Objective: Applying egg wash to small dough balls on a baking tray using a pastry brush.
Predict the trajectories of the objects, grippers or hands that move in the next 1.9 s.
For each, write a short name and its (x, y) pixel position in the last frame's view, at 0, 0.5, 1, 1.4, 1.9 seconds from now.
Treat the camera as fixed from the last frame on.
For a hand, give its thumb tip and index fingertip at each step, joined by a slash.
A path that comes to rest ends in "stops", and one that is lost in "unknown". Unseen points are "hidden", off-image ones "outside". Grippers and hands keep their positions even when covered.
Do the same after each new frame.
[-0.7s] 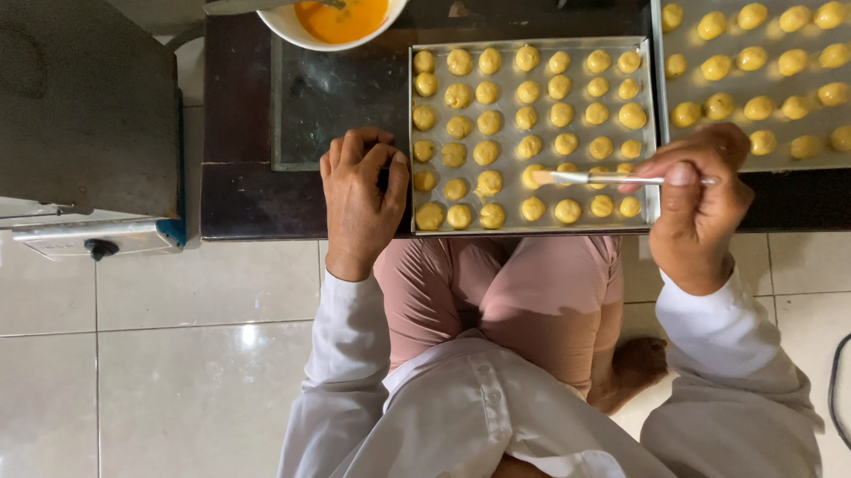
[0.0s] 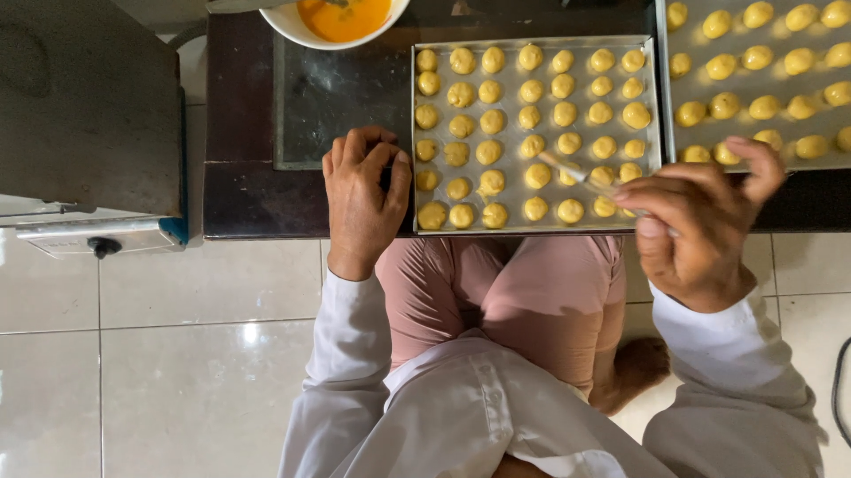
small pastry brush with clear handle: (605, 190) (587, 222) (577, 221) (593, 219) (604, 218)
right hand: (649, 218)/(620, 198) (619, 265)/(601, 241) (598, 264)/(582, 239) (632, 261)/(612, 243) (666, 241)/(629, 234)

